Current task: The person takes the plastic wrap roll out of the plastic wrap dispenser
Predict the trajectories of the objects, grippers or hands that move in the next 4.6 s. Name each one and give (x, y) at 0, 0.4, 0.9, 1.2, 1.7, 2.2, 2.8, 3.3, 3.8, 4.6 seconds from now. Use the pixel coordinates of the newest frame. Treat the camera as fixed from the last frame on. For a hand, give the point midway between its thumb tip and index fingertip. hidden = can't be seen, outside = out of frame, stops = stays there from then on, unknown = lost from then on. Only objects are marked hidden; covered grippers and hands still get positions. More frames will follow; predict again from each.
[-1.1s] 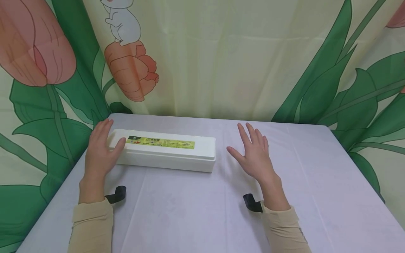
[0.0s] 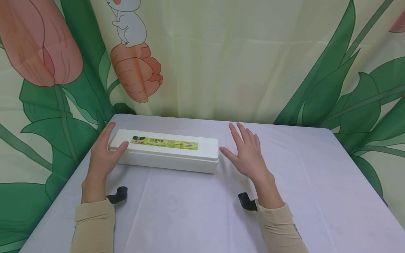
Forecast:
white dispenser lid with yellow-green label: (165, 145) (165, 145) (165, 145) (165, 145) (165, 145) (165, 145) (165, 145) (165, 145) (166, 144) (171, 138)
left hand: (121, 131) (122, 133) (124, 136) (122, 137) (121, 140) (122, 144) (124, 146) (126, 146) stops

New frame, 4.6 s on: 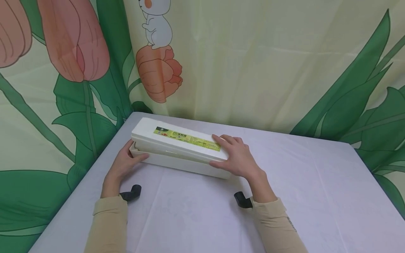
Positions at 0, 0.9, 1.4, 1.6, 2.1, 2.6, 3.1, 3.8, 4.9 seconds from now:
white dispenser lid with yellow-green label: (187, 140) (215, 133) (228, 134) (232, 135) (243, 138) (252, 142) (259, 144) hidden (278, 156)
left hand: (146, 145) (143, 141) (143, 140) stops
right hand: (214, 150) (244, 148) (256, 151) (260, 153) (269, 156) (278, 161) (285, 164) unknown

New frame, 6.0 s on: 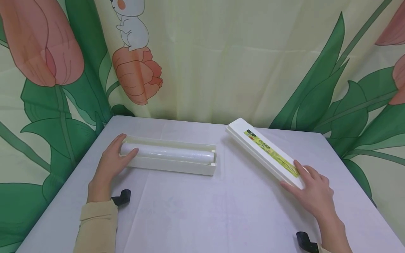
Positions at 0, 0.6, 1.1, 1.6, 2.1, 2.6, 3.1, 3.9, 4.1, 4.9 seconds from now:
white dispenser lid with yellow-green label: (269, 153) (274, 156) (278, 159) (280, 162) (283, 165) (279, 168) (275, 172) stops
right hand: (291, 171) (296, 174) (299, 177) (302, 180) (303, 183) (298, 193) (291, 197) (286, 199) (285, 198) (287, 180)

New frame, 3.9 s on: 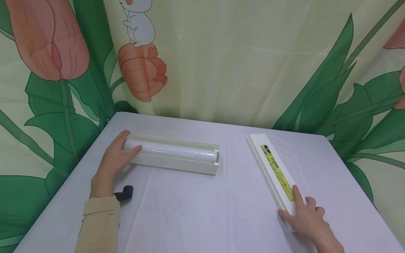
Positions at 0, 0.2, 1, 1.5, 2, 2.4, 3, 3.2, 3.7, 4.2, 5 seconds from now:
right hand: (288, 201) (288, 199) (290, 182) (282, 176) unknown

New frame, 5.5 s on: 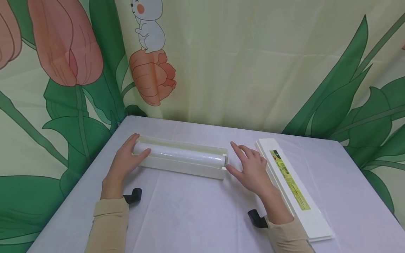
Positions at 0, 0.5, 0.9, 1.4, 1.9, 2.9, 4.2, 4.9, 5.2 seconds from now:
right hand: (231, 155) (225, 154) (220, 153) (213, 154) (208, 155) (206, 159) (201, 155) (202, 153) (205, 152)

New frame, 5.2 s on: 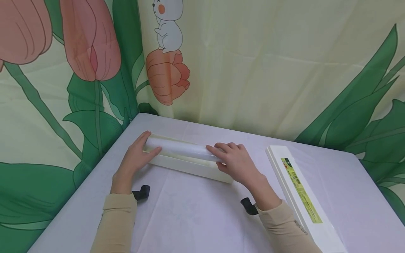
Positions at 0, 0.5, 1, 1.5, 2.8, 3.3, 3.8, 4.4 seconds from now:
plastic wrap roll: (192, 151) (200, 149) (210, 148) (217, 148) (236, 148) (246, 152) (255, 157) (268, 165)
right hand: (215, 155) (224, 155) (234, 156) (240, 158) (263, 163) (272, 169) (282, 176) (294, 184)

